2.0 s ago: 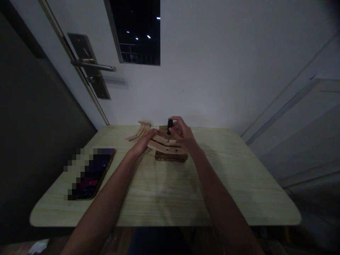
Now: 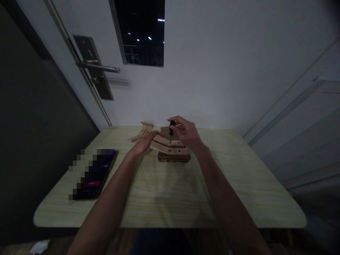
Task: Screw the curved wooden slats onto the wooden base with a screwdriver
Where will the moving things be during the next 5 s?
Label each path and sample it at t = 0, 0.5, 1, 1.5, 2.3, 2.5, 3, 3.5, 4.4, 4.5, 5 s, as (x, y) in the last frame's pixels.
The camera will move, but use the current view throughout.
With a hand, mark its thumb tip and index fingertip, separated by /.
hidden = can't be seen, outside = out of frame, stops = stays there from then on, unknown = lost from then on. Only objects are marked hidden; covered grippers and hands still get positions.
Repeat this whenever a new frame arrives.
right hand: (169, 127)/(167, 122) (166, 126)/(170, 123) (173, 125)/(169, 121) (170, 128)/(169, 124) (166, 123)/(168, 125) (163, 123)/(167, 123) (164, 129)/(167, 127) (164, 125)/(167, 121) (171, 128)/(175, 123) (171, 128)/(175, 124) (166, 123)/(172, 119)

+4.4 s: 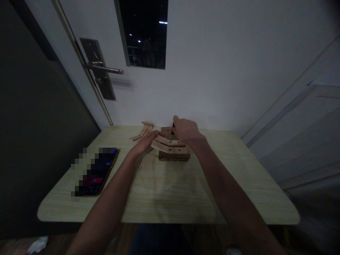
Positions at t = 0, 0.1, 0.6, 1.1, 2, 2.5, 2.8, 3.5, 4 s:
small black-handled screwdriver: (174, 129) (173, 129) (171, 126) (169, 127) (176, 122) (172, 128) (174, 128) stops
right hand: (171, 128)/(175, 123) (171, 128)/(176, 125) (166, 124)/(172, 120) (168, 126)/(169, 123) (171, 126)/(169, 127) (171, 128)/(165, 121) (174, 128)/(171, 120) stops

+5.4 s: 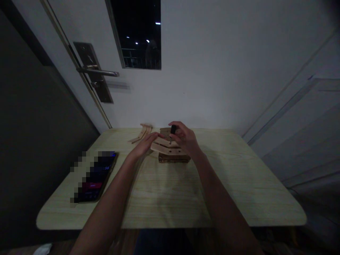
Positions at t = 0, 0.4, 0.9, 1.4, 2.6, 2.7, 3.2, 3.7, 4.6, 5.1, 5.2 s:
right hand: (169, 135)/(168, 126) (170, 136)/(168, 122) (168, 137)/(167, 126) (171, 134)/(168, 124) (167, 132)/(165, 122) (168, 129)/(164, 120) (167, 127)/(163, 123) (165, 126)/(172, 124) (165, 130)/(173, 128) (167, 129)/(165, 127) (168, 129)/(164, 127)

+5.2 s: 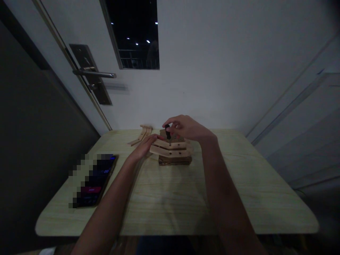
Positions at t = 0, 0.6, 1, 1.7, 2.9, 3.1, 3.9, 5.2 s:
right hand: (167, 130)/(163, 129) (168, 126)/(174, 129) (165, 132)/(166, 132) (163, 136)/(171, 134) (166, 129)/(168, 127) (168, 129)/(165, 127) (167, 127)/(168, 126) (168, 132)/(166, 129)

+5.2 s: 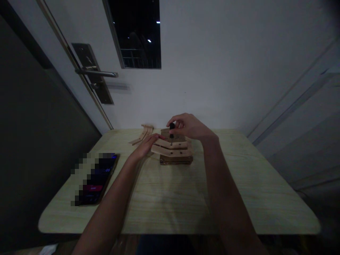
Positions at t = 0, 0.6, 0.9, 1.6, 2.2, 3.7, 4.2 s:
right hand: (169, 132)/(167, 129) (167, 128)/(177, 127) (166, 130)/(177, 127) (172, 129)/(163, 127) (170, 132)/(166, 127) (169, 132)/(163, 126) (165, 133)/(171, 128)

